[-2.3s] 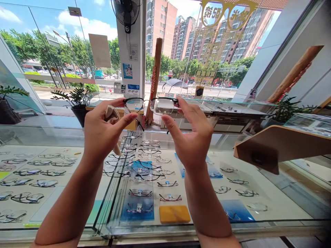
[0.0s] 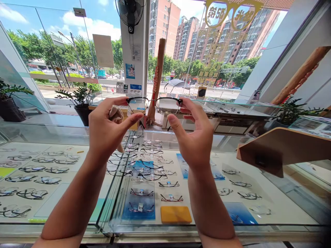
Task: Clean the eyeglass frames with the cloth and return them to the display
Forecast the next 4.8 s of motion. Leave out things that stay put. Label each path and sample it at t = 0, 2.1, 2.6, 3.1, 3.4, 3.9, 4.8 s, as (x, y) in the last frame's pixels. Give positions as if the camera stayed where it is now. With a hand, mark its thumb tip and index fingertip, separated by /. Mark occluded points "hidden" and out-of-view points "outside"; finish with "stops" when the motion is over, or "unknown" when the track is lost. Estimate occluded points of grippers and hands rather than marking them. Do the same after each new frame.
black half-rim eyeglasses: (154, 105) (148, 102) (151, 106) stops
beige cleaning cloth: (116, 116) (118, 119) (120, 122) (121, 122) (122, 123) (122, 122) (121, 120)
left hand: (143, 114)/(130, 101) (145, 118)/(118, 90) (148, 123)/(118, 94) (148, 120)/(120, 95) (149, 120)/(123, 96) unknown
right hand: (170, 116)/(177, 94) (178, 110)/(177, 93) (184, 108)/(179, 100) (186, 107)/(180, 100) (186, 105)/(180, 101) (185, 104)/(177, 103) (180, 105)/(174, 107)

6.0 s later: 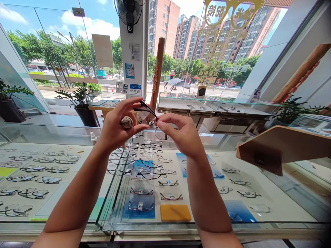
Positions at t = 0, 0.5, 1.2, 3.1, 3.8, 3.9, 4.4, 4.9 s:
black half-rim eyeglasses: (150, 114) (156, 108) (138, 124) hidden hidden hidden hidden hidden
beige cleaning cloth: (127, 123) (135, 131) (128, 124) hidden (137, 136) (136, 136) (134, 134) (133, 132)
left hand: (151, 133)/(141, 100) (154, 120)/(151, 121) (131, 127)/(130, 128) (140, 128)/(137, 128) (155, 117)/(151, 122) (155, 118)/(150, 123) (156, 122)/(150, 127) (150, 118)/(147, 123)
right hand: (157, 122)/(156, 126) (160, 116)/(154, 115) (162, 120)/(173, 132) (161, 125)/(180, 138) (156, 121)/(158, 127) (154, 122)/(158, 128) (157, 122)/(160, 129) (176, 112)/(175, 117)

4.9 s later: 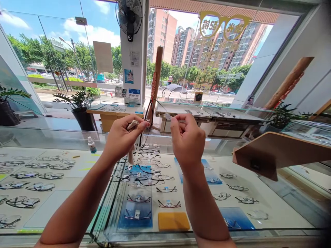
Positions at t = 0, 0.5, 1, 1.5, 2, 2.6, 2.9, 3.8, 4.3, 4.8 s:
dark thin-framed eyeglasses: (150, 120) (149, 125) (152, 125) (158, 105) (155, 88) (164, 102) (165, 103) (169, 146) (168, 145) (166, 146)
beige cleaning cloth: (132, 138) (133, 143) (136, 143) (137, 138) (135, 136) (140, 141) (133, 154) (62, 195) (60, 186) (60, 186)
small spray bottle: (92, 145) (92, 145) (92, 145) (92, 145) (92, 145) (92, 145) (92, 145) (92, 145) (91, 141) (101, 146)
left hand: (149, 124)/(145, 129) (152, 127)/(148, 132) (156, 127)/(149, 132) (145, 117)/(143, 122) (137, 112)/(136, 118) (149, 122)/(147, 125) (146, 125)/(144, 129) (85, 165)/(80, 159) (99, 141)/(86, 141) unknown
right hand: (173, 119)/(172, 123) (163, 120)/(178, 109) (162, 123)/(176, 104) (171, 127)/(168, 113) (166, 130)/(165, 124) (144, 136)/(143, 123) (141, 135)/(138, 127) (157, 144)/(153, 145) (159, 146)/(155, 148) (156, 147)/(152, 149)

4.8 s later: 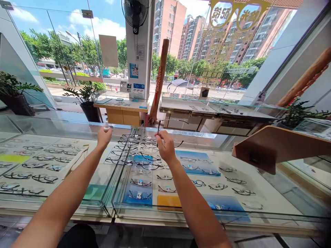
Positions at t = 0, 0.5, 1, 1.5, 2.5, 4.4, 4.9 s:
dark thin-framed eyeglasses: (167, 135) (146, 142) (143, 145) (147, 143) (150, 140) (153, 139) (154, 138)
beige cleaning cloth: (78, 160) (78, 160) (78, 160) (78, 160) (78, 160) (90, 163) (123, 153)
small spray bottle: (108, 133) (126, 140) (130, 144) (131, 144) (132, 143) (99, 134) (99, 134)
right hand: (158, 135)/(154, 138) (144, 143)/(142, 148) (140, 145)/(140, 151) (143, 143)/(142, 148) (149, 138)/(146, 143) (153, 136)/(149, 140) (153, 136)/(149, 139)

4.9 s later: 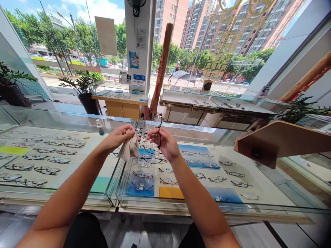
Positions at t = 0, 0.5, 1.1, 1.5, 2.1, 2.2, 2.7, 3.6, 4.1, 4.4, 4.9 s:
dark thin-framed eyeglasses: (158, 132) (157, 134) (155, 134) (155, 133) (155, 133) (155, 133) (155, 133) (151, 134) stops
beige cleaning cloth: (129, 148) (142, 150) (145, 153) (145, 152) (147, 150) (147, 151) (150, 151) (147, 151) (145, 149) (148, 151) (144, 149)
left hand: (136, 131)/(133, 133) (143, 134)/(141, 138) (143, 134)/(142, 138) (146, 136)/(144, 139) (146, 135)/(147, 139) (146, 136)/(148, 139) (152, 141)/(155, 146) (151, 141)/(151, 137) (147, 137)/(147, 137) (145, 135)/(148, 137) (148, 137)/(146, 137)
right hand: (158, 129)/(154, 133) (157, 131)/(154, 135) (153, 133)/(151, 138) (154, 132)/(151, 135) (154, 133)/(151, 135) (154, 132)/(151, 135) (155, 131)/(152, 133) (150, 134)/(145, 136) (147, 136)/(140, 139) (148, 135)/(143, 137) (146, 137)/(147, 139)

